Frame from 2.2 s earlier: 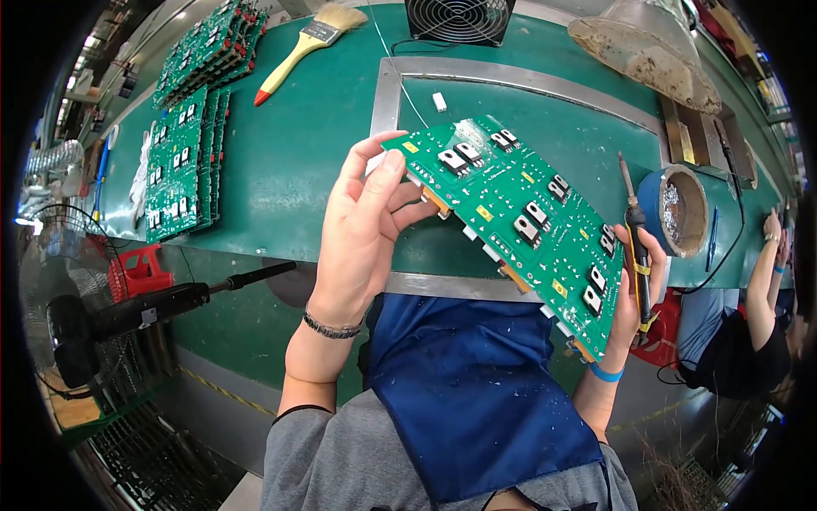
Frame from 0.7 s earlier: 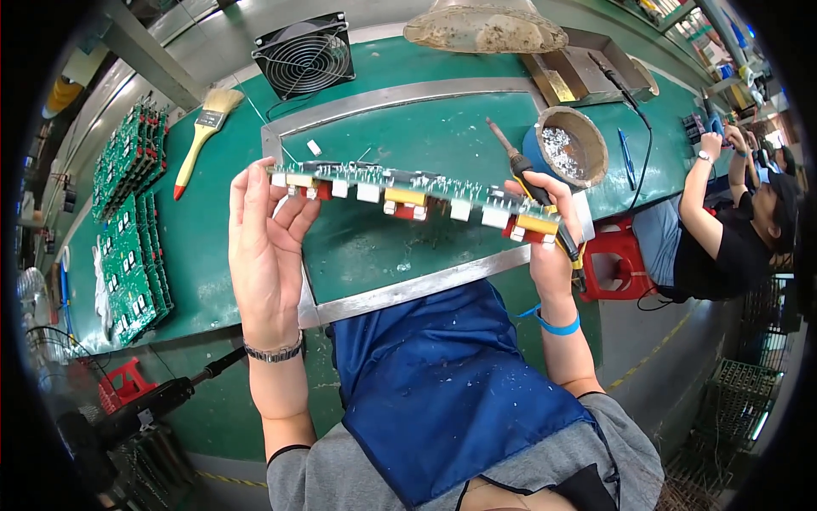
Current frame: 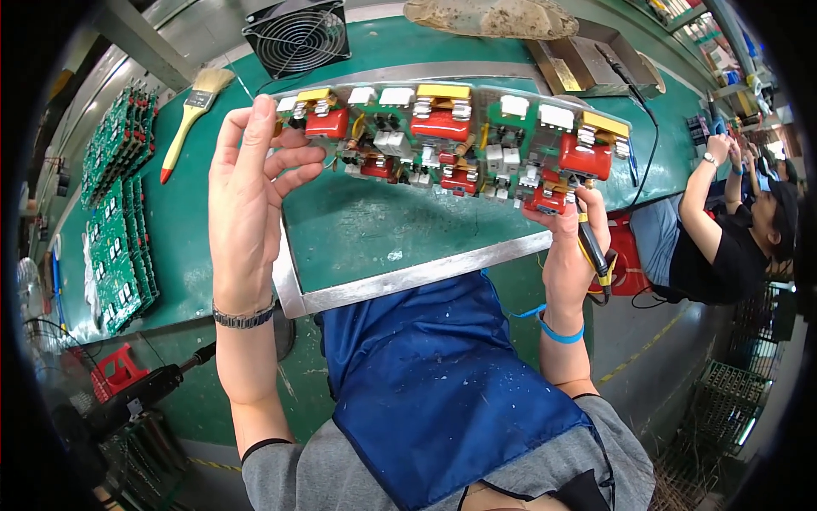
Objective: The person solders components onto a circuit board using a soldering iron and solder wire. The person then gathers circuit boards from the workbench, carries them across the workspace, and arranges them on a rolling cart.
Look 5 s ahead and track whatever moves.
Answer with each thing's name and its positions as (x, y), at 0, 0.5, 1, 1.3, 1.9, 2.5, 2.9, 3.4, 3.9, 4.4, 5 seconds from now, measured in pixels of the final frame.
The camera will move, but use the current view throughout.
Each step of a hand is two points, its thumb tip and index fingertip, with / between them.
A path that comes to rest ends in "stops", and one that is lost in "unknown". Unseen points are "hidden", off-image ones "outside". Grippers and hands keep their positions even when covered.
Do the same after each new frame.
green circuit board panel: (444, 141) (424, 197) (417, 209) (420, 199) (420, 193) (427, 182) (426, 187) (430, 186) (431, 185) (433, 182) (439, 176)
soldering iron: (590, 240) (563, 182) (551, 178) (559, 181) (569, 175) (593, 175) (583, 161) (584, 158) (584, 153) (578, 147) (580, 145)
left hand: (259, 101)/(275, 118) (238, 160)/(271, 140) (261, 212)/(277, 181) (277, 210)/(293, 180) (283, 215)/(293, 179) (276, 218)/(284, 176) (275, 207)/(299, 181) (283, 201)/(304, 182) (287, 199)/(312, 189) (288, 195)/(314, 183) (279, 190)/(307, 178)
right hand: (567, 202)/(565, 178) (556, 203)/(565, 172) (540, 213)/(558, 163) (542, 225)/(568, 171) (547, 212)/(579, 165) (561, 216)/(605, 174) (561, 191)/(597, 144) (564, 172)/(593, 132) (563, 161)/(587, 126) (564, 155)/(579, 126) (574, 152)/(586, 123)

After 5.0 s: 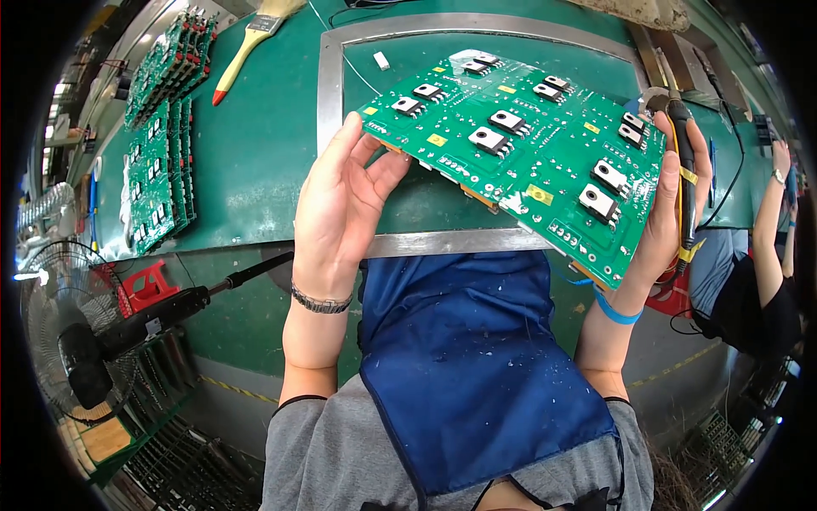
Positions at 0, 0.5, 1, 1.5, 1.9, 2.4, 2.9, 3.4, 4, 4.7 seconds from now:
green circuit board panel: (526, 138) (504, 120) (500, 129) stops
soldering iron: (682, 147) (683, 161) (679, 227) (691, 237) (681, 244) (665, 265) (639, 287) (614, 242) (648, 271) (610, 288)
solder wire: (351, 64) (351, 64) (351, 64) (351, 64) (333, 74) (301, 144) (417, 198) (456, 187) (428, 183) (415, 186)
left hand: (346, 119)/(379, 110) (371, 136)/(381, 116) (360, 89)/(367, 71) (360, 71)/(377, 41) (350, 81)/(357, 63) (389, 213)/(398, 204) (498, 264)/(541, 250) (541, 330)/(579, 308) (525, 267)/(552, 244) (514, 240)/(535, 226)
right hand: (675, 152)/(689, 126) (670, 165)/(690, 143) (689, 248)/(694, 217) (701, 245)/(702, 225) (698, 265)/(699, 240) (680, 297)/(685, 272) (643, 323)/(655, 297) (595, 312)/(604, 266) (625, 325)/(641, 289) (611, 319)/(619, 295)

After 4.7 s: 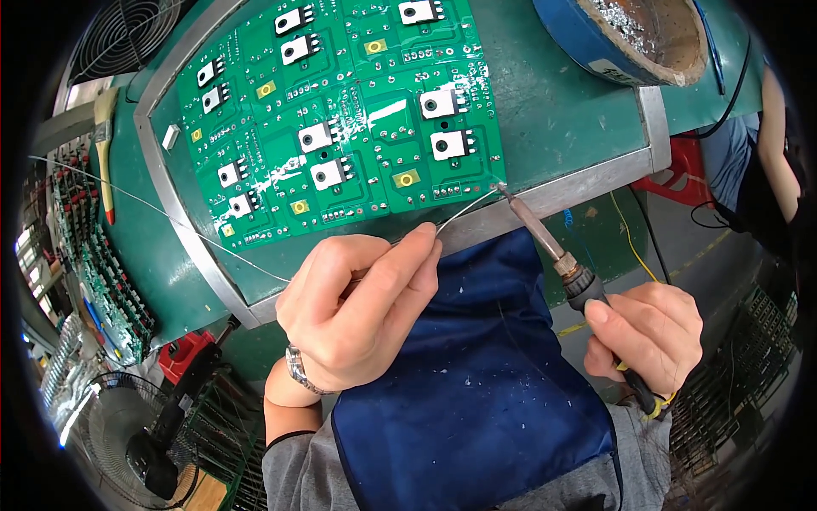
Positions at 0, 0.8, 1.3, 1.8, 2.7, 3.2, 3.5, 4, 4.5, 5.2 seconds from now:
soldering iron: (581, 287) (584, 301) (717, 194) (545, 308) (502, 295) (526, 296) (716, 173) (708, 127) (536, 286) (474, 306)
solder wire: (243, 259) (239, 261) (228, 278) (218, 302) (222, 303) (224, 306) (176, 306) (123, 252) (218, 287) (214, 271)
left hand: (411, 251)/(423, 234) (417, 258)/(417, 238) (393, 270)/(391, 254) (340, 274)/(326, 263) (338, 274)/(328, 265) (334, 285)/(320, 274) (269, 286)/(244, 277) (184, 238)/(170, 229) (330, 278)/(311, 254) (348, 272)/(341, 250)
right hand: (588, 330)/(591, 311) (594, 343)/(589, 329) (719, 226)/(735, 185) (561, 366)/(571, 327) (550, 341)/(491, 329) (560, 334)/(524, 336) (705, 213)/(724, 169) (733, 153)/(728, 115) (582, 344)/(587, 291) (507, 353)/(484, 328)

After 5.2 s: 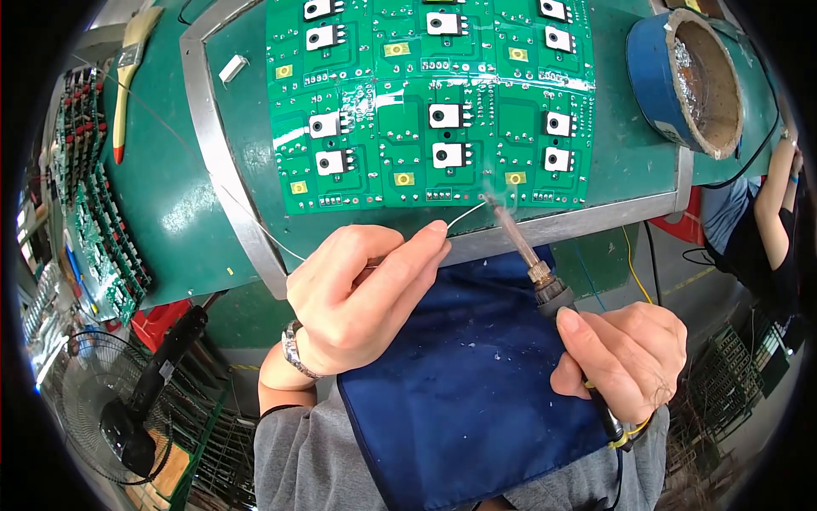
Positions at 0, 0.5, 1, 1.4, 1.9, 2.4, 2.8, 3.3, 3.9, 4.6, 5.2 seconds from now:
green circuit board panel: (439, 87) (439, 87) (439, 87) (439, 87) (440, 91) (466, 115) (471, 133) (461, 151) (470, 147) (469, 137) (452, 133)
soldering iron: (554, 296) (633, 285) (736, 188) (689, 161) (655, 120) (679, 136) (680, 145) (748, 213) (759, 222) (742, 214) (748, 219)
solder wire: (262, 230) (255, 245) (128, 204) (161, 200) (186, 206) (180, 219) (229, 242) (256, 150) (265, 121) (271, 116) (277, 107)
left hand: (422, 252)/(437, 230) (400, 252)/(405, 230) (227, 162)/(213, 146) (260, 120)/(254, 97) (293, 142)/(286, 112) (278, 201)/(261, 133) (282, 270)/(234, 164) (278, 205)/(279, 148) (290, 185)/(295, 139) (291, 175)/(296, 134) (293, 164)/(298, 126)
right hand: (570, 338)/(569, 313) (642, 344)/(662, 300) (746, 214)/(745, 187) (681, 183)/(689, 146) (618, 153)/(663, 115) (654, 173)/(688, 141) (657, 180)/(691, 149) (719, 276)/(753, 233) (691, 324)/(755, 255) (632, 328)/(735, 256) (585, 365)/(751, 275)

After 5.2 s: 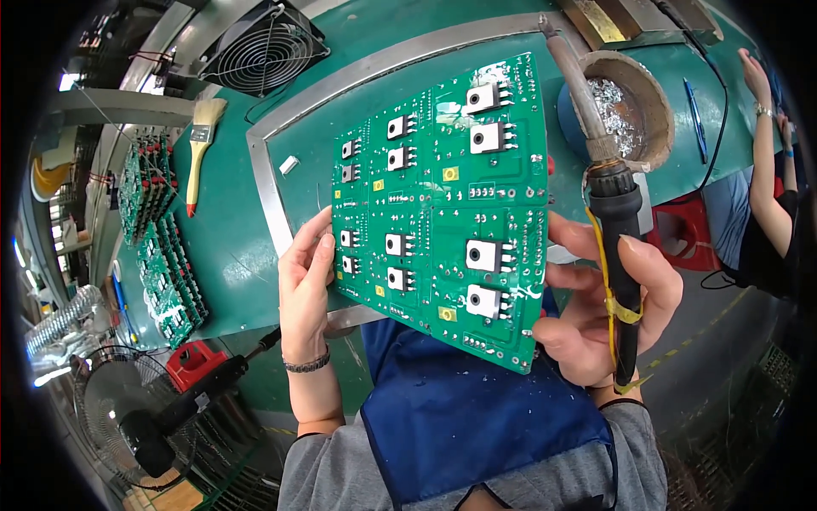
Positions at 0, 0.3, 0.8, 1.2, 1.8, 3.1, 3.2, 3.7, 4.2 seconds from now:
soldering iron: (613, 198) (604, 194) (603, 190) (612, 192) (604, 184) (554, 152) (560, 150) (562, 154) (560, 158)
solder wire: (319, 194) hidden hidden hidden hidden (261, 270) (262, 270) (261, 269) (287, 193)
left hand: (331, 233)/(334, 208) (329, 232)/(334, 206) (322, 232)/(325, 205) (312, 237)/(314, 210) (298, 244)/(302, 212) (326, 233)/(318, 208) stops
right hand: (513, 343)/(620, 235) (514, 328)/(610, 223) (519, 320)/(613, 218) (540, 307)/(619, 216) (557, 267)/(609, 196) (544, 172)/(543, 132) stops

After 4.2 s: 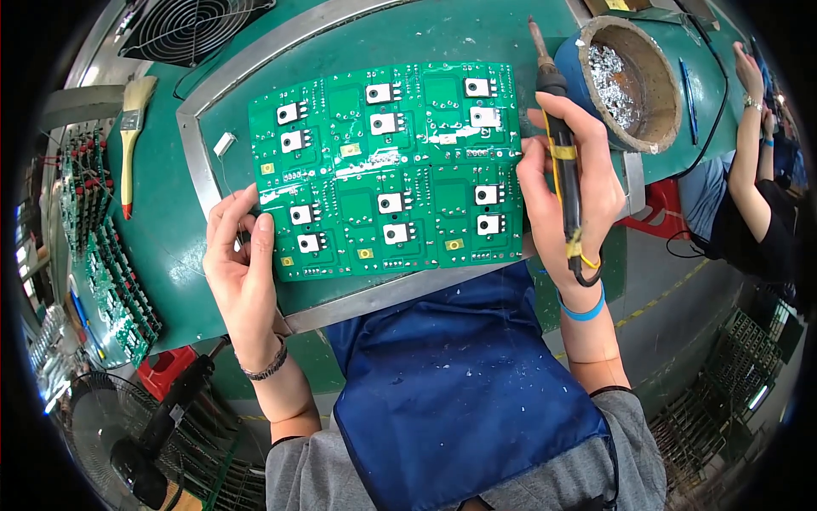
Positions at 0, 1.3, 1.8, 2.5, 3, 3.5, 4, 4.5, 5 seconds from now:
green circuit board panel: (383, 169) (380, 158) (380, 158) (380, 158) (380, 158) (380, 152) (399, 158) (407, 176) (416, 179)
soldering iron: (559, 128) (598, 234) (599, 235) (682, 184) (641, 182) (557, 169) (594, 160) (610, 157) (621, 155)
solder wire: (225, 179) (302, 208) (300, 209) (166, 248) (156, 241) stops
left hand: (268, 218)/(259, 186) (451, 231)/(461, 205) (450, 235)/(458, 208) (208, 238)/(201, 221) (244, 179)/(237, 147) (250, 162)/(257, 142) (247, 187)/(264, 139) (217, 195)/(258, 149) (211, 215)/(251, 165)
right hand: (538, 148)/(547, 103) (626, 243)/(621, 226) (630, 250)/(628, 230) (701, 191)/(690, 169) (659, 235)/(648, 174) (515, 192)/(554, 143) (556, 195)/(603, 148) (602, 192)/(619, 146) (624, 184)/(628, 139)

